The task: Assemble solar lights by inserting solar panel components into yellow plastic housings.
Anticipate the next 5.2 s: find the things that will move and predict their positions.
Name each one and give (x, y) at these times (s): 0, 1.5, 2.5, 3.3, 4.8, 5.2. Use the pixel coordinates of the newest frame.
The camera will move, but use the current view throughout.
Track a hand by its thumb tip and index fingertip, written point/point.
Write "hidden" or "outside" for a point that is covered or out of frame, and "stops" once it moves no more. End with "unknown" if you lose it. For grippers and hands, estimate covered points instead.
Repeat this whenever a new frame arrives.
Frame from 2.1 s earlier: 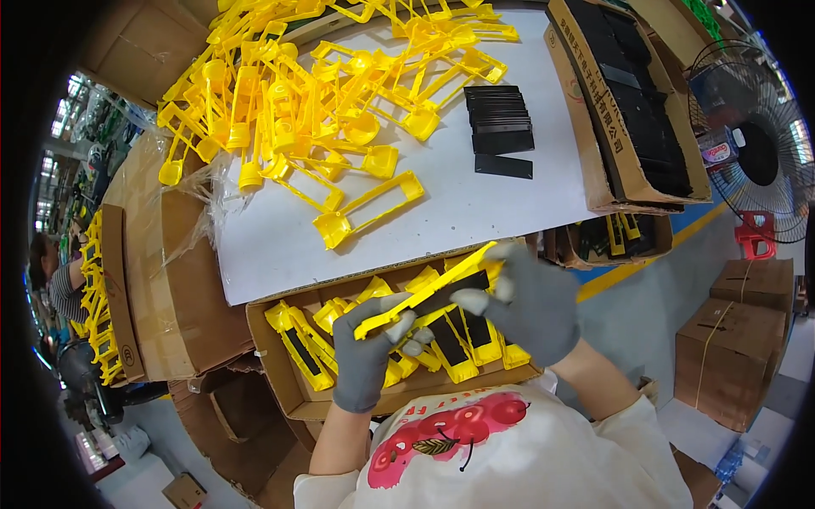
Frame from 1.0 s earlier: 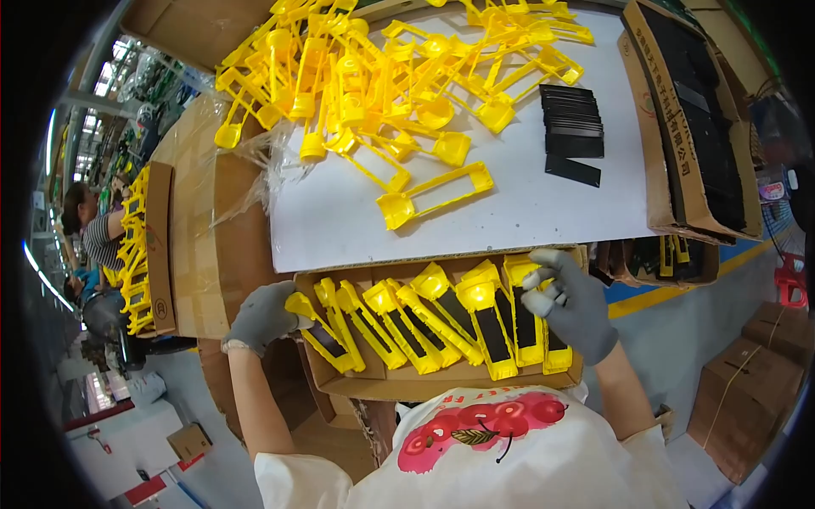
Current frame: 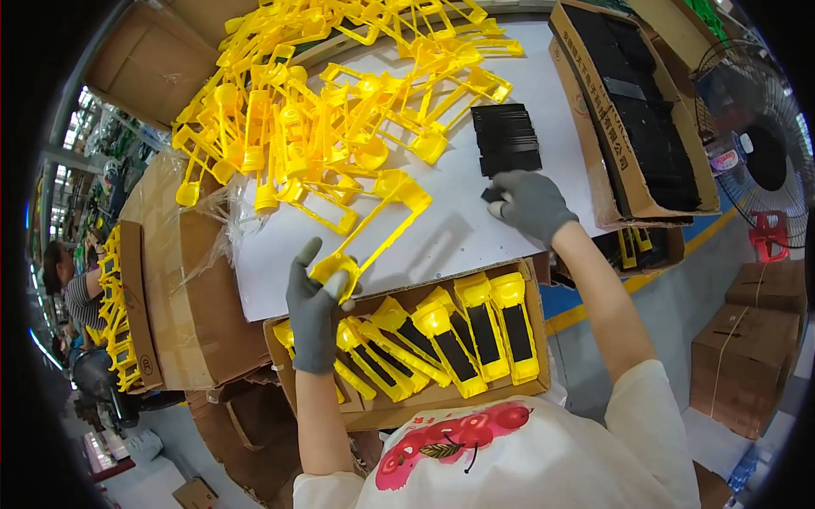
yellow plastic housing: (372, 235) (436, 338) (308, 361) stops
yellow plastic housing: (317, 206) (317, 206) (309, 213) (344, 264) (428, 349) (316, 378)
black solar panel: (502, 195) (449, 339) (317, 368) (317, 368) (317, 368) hidden
black solar panel: hidden hidden (504, 164) (507, 169) hidden (318, 379)
left hand: (340, 273)/(328, 252) (415, 353)/(415, 337) (277, 209)/(262, 200) (314, 283)/(317, 272) (408, 360)/(408, 344) (299, 369)/(295, 358)
right hand: (494, 204)/(498, 187) (470, 320)/(483, 277) (505, 243)/(504, 222) (506, 187)/(507, 167) (462, 339)/(472, 320) (458, 350)/(462, 310)

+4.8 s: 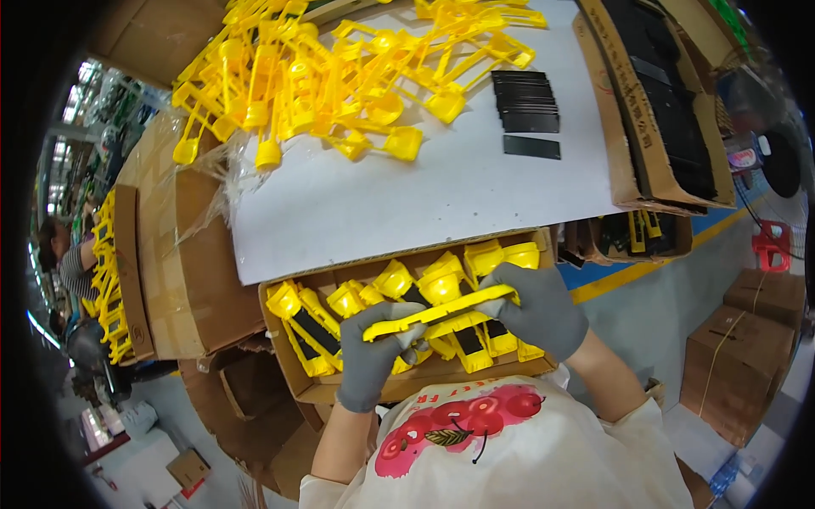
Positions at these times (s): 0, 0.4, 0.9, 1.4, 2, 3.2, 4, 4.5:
yellow plastic housing: (439, 316) (316, 342) (337, 325) (337, 325) (337, 325) (337, 325) hidden hidden
yellow plastic housing: (379, 141) (379, 141) (375, 142) (308, 192) (411, 257) (439, 342) (328, 320) (336, 326)
black solar panel: hidden (320, 343) (342, 325) (342, 325) (342, 325) (342, 325) hidden hidden
black solar panel: (531, 148) (531, 148) (531, 148) (520, 152) (430, 278) hidden (339, 326) (345, 332)
left hand: (417, 327)/(417, 310) (297, 333)/(294, 321) (389, 147)/(360, 177) (303, 215)/(306, 216) (374, 294)/(379, 273) (416, 351)/(417, 337) (321, 311)/(267, 300) (356, 332)/(293, 300)
right hand: (475, 307)/(487, 288) (470, 319)/(476, 277) (534, 179)/(540, 162) (512, 160)/(515, 141) (466, 263)/(456, 249) (474, 341)/(482, 329) (452, 321)/(468, 317) (473, 325)/(488, 323)

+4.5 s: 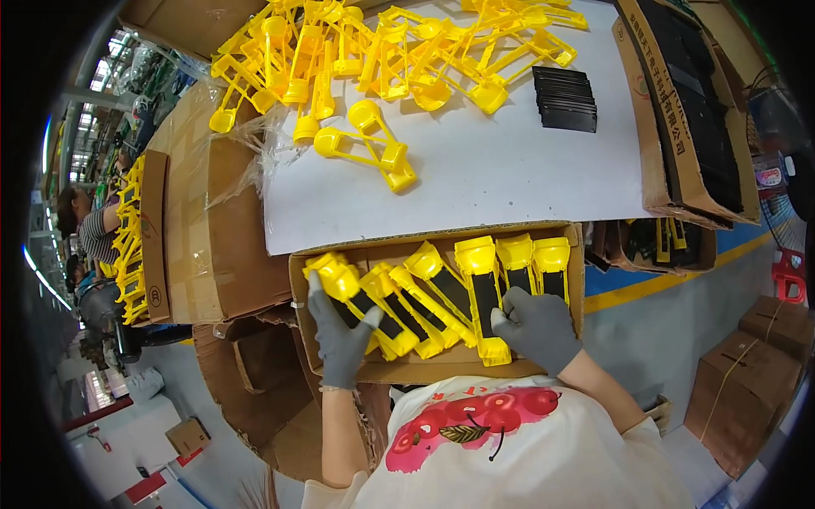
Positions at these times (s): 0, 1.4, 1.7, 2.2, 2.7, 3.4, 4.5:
yellow plastic housing: (360, 303) (412, 313) stops
yellow plastic housing: (360, 149) (352, 150) (359, 150) (369, 178) (473, 241) (482, 260) (309, 307)
black solar panel: (369, 309) (419, 321) stops
black solar panel: hidden (563, 116) (567, 134) (559, 155) (508, 246) (497, 271) (314, 315)
left hand: (380, 311)/(319, 274) (304, 177)/(321, 134) (325, 174)/(338, 148) (329, 207)/(333, 192) (433, 267)/(442, 245) (454, 288)/(459, 266) (290, 291)/(289, 278)
right hand: (497, 315)/(512, 313) (562, 156)/(565, 143) (579, 136)/(579, 115) (554, 164)/(555, 144) (532, 248)/(534, 223) (510, 268)/(524, 246) (509, 277)/(517, 230)

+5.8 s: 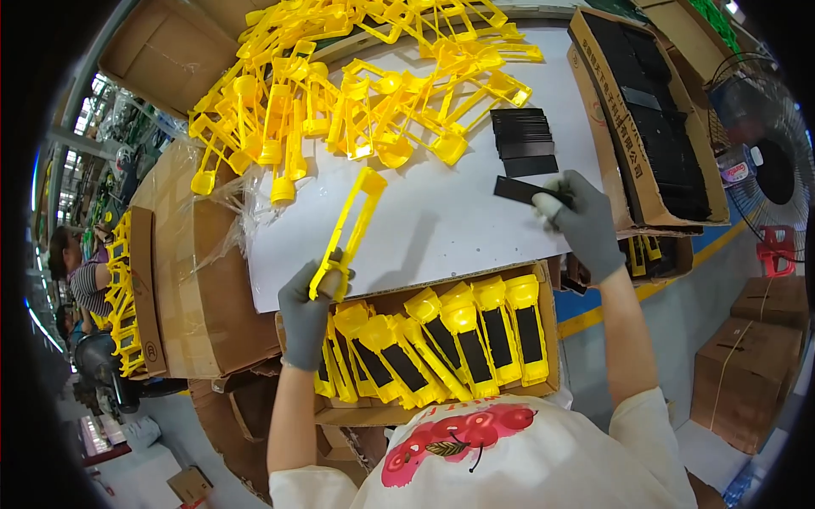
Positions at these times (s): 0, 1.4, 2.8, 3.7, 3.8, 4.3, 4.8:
yellow plastic housing: (348, 235) (443, 346) hidden hidden hidden hidden (317, 356)
yellow plastic housing: hidden hidden hidden (375, 114) (363, 93) (383, 212) (451, 285)
black solar panel: (526, 192) hidden hidden hidden hidden hidden (319, 362)
black solar panel: (531, 165) (531, 165) (531, 165) (525, 167) (525, 168) (531, 191) (492, 283)
left hand: (339, 273)/(342, 260) (425, 359)/(426, 342) (417, 148)/(404, 104) (351, 143)/(348, 129) (341, 141)/(341, 118) (359, 259)/(359, 235) (419, 317)/(426, 294)
right hand: (535, 206)/(543, 200) (479, 335)/(487, 317) (539, 217)/(542, 204) (546, 169)/(545, 156) (540, 170)/(538, 156) (534, 195)/(520, 156) (521, 277)/(520, 268)

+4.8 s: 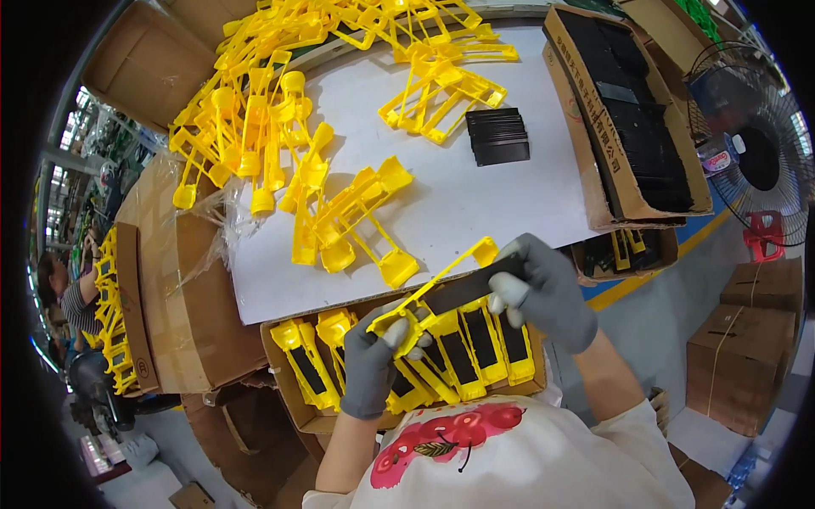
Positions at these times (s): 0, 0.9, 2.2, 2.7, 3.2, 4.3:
yellow plastic housing: (430, 290) (435, 307) (441, 319) (435, 321) (426, 362) (314, 365)
black solar panel: (469, 286) (467, 319) (461, 322) (450, 321) hidden (320, 370)
left hand: (400, 323)/(406, 300) (406, 334)/(412, 309) (411, 344)/(414, 322) (415, 340)/(418, 327) (408, 368)/(408, 353) (386, 179)/(392, 137)
right hand: (497, 279)/(496, 270) (498, 308)/(485, 293) (486, 318)/(479, 299) (473, 315)/(491, 261) (472, 350)/(476, 336) (505, 167)/(502, 147)

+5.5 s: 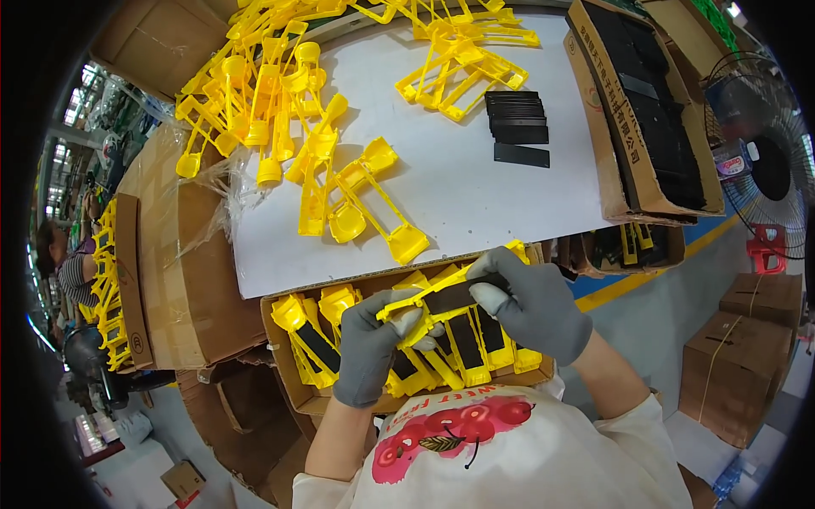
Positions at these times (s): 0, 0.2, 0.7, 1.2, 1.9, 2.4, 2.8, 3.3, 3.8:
yellow plastic housing: (448, 288) (450, 288) (461, 291) (462, 285) (450, 290) (439, 324) (320, 329) (296, 349) (329, 351)
black solar panel: (461, 294) (460, 297) (476, 316) (490, 301) (470, 298) (451, 326) (329, 328) (303, 351) (332, 351)
black solar panel: (522, 155) (522, 155) (522, 155) (522, 155) (522, 155) (522, 155) (522, 155) (522, 155) (527, 209)
stack of black solar panels: (517, 117) (517, 117) (517, 117) (517, 117) (517, 117) (517, 117) (511, 113) (508, 134) (521, 167)
left hand: (413, 312)/(417, 293) (413, 314)/(418, 293) (437, 315)/(438, 285) (424, 322)/(431, 289) (425, 314)/(426, 294) (416, 336)/(417, 323) (287, 340)/(284, 329) (274, 343)/(265, 330) (300, 341)/(280, 301)
right hand: (479, 288)/(480, 272) (480, 294)/(483, 277) (493, 309)/(488, 298) (508, 296)/(505, 284) (472, 303)/(495, 271) (468, 318)/(486, 294) (504, 143)/(510, 119) (485, 129)/(495, 105) (506, 166)/(515, 134)

